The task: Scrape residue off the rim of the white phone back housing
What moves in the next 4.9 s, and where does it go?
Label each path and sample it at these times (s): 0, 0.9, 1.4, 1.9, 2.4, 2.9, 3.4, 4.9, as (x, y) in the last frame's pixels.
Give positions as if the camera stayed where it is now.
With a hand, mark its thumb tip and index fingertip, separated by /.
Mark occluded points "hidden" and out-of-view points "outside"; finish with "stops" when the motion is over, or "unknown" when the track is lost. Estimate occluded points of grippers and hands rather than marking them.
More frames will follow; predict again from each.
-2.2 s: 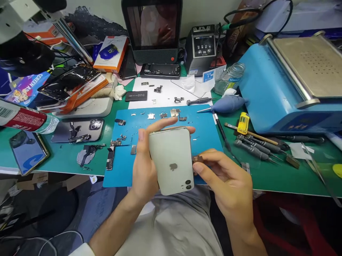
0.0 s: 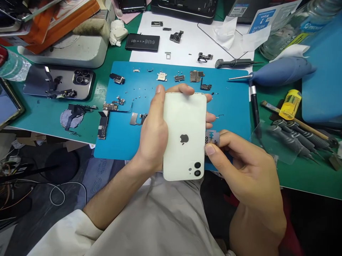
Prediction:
white phone back housing: (184, 137) (187, 139) (188, 138) (190, 138) (192, 139) (191, 137) (193, 139) (193, 141)
left hand: (159, 75)/(193, 94) (164, 76)/(201, 96) (170, 79)/(202, 98) (168, 78)/(203, 95) (163, 83)/(200, 97) (166, 83)/(203, 96) (164, 81)/(201, 97) (169, 78)/(199, 100)
right hand: (207, 143)/(215, 159) (210, 144)/(212, 154) (210, 141)/(213, 155) (211, 143)/(212, 154) (212, 136)/(215, 153) (211, 137)/(213, 153) (212, 142)/(210, 153) (209, 144)/(211, 156)

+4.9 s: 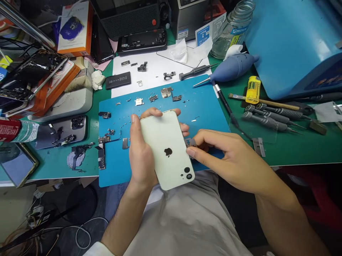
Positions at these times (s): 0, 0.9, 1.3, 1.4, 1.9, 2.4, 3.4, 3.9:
white phone back housing: (167, 150) (164, 149) (163, 149) (164, 149) (162, 147) (164, 149) (161, 146) (167, 136)
double-edge razor blade: (190, 143) (190, 146) (190, 147) (190, 147) (190, 146) (193, 146) (193, 146) (208, 144)
left hand: (134, 108)/(160, 117) (134, 108)/(159, 116) (133, 108)/(158, 116) (135, 109)/(159, 116) (129, 109)/(155, 115) (126, 108)/(160, 117) (112, 106)/(157, 114) (119, 113)/(148, 111)
right hand: (186, 147)/(194, 157) (186, 151)/(194, 159) (185, 152)/(194, 161) (186, 153)/(194, 161) (183, 156)/(187, 155) (188, 150)/(189, 156) (187, 153)/(192, 158) (209, 148)/(211, 149)

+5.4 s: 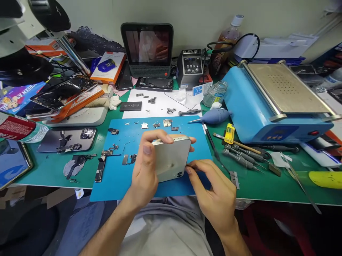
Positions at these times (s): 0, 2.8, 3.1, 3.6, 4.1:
white phone back housing: (171, 158) (156, 159) (156, 159) (155, 157) (155, 155)
double-edge razor blade: (188, 166) (178, 163) stops
yellow squeeze bottle: (328, 179) (223, 212) (205, 201) (200, 194) (200, 195)
left hand: (146, 139)/(170, 142) (124, 135)/(157, 126) (125, 139)/(159, 128) (121, 136)/(160, 130) (115, 138)/(157, 129)
right hand: (191, 166)/(188, 169) (211, 199)/(219, 184) (202, 196)/(202, 176) (201, 191)/(198, 173) (203, 195)/(197, 172)

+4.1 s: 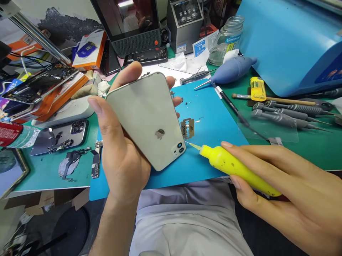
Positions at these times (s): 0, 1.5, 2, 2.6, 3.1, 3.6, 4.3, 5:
white phone back housing: (149, 119) hidden (147, 135) (141, 136) (139, 135) (141, 130) (148, 127) (149, 129)
double-edge razor blade: (188, 128) (188, 128) (188, 128) (188, 128) (190, 131) (191, 133) (193, 133) (194, 137)
yellow squeeze bottle: (242, 169) outside outside hidden hidden hidden hidden hidden
right hand: (239, 175)/(223, 141) outside outside (233, 156)/(220, 142) (185, 135)/(189, 136) (188, 134)/(188, 140) (185, 137)/(188, 139) (189, 139)/(188, 143)

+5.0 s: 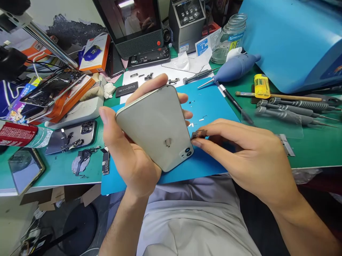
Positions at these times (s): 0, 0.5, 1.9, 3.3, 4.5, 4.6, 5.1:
white phone back housing: (158, 128) (156, 125) (158, 127) (164, 131) (174, 129) stops
right hand: (194, 137)/(193, 141) (194, 135)/(196, 139) (194, 138)/(193, 137) (194, 138)/(195, 141) (204, 137)/(198, 142) stops

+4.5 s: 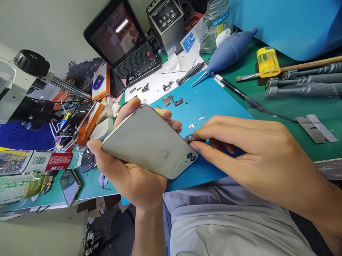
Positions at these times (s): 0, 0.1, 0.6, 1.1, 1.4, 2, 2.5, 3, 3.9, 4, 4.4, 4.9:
white phone back housing: (151, 142) (151, 142) (150, 141) (147, 143) (147, 144) (149, 143) (150, 142) (149, 143) (143, 152) (138, 157) (153, 154) (165, 166)
double-edge razor blade: (192, 138) (192, 138) (192, 138) (192, 139) (190, 139) (187, 136) (188, 136) (189, 135) (192, 138) (191, 143) (207, 141) (192, 147)
left hand: (59, 144)/(142, 99) (54, 148)/(144, 100) (49, 158)/(145, 99) (46, 157)/(145, 99) (51, 151)/(143, 99) (82, 137)/(142, 101) (88, 134)/(141, 101) (67, 143)/(141, 100) (69, 137)/(137, 101) (64, 136)/(131, 107) (92, 152)/(112, 147) (148, 182)/(154, 167)
right hand: (198, 139)/(194, 145) (197, 139)/(192, 143) (198, 137)/(193, 145) (197, 137)/(192, 145) (195, 137)/(194, 146) (188, 138)/(188, 144) (191, 137)/(186, 141) (188, 137)/(187, 143) (194, 138)/(193, 147) (194, 142)/(194, 151) (212, 139)/(208, 145) (215, 136)/(193, 146)

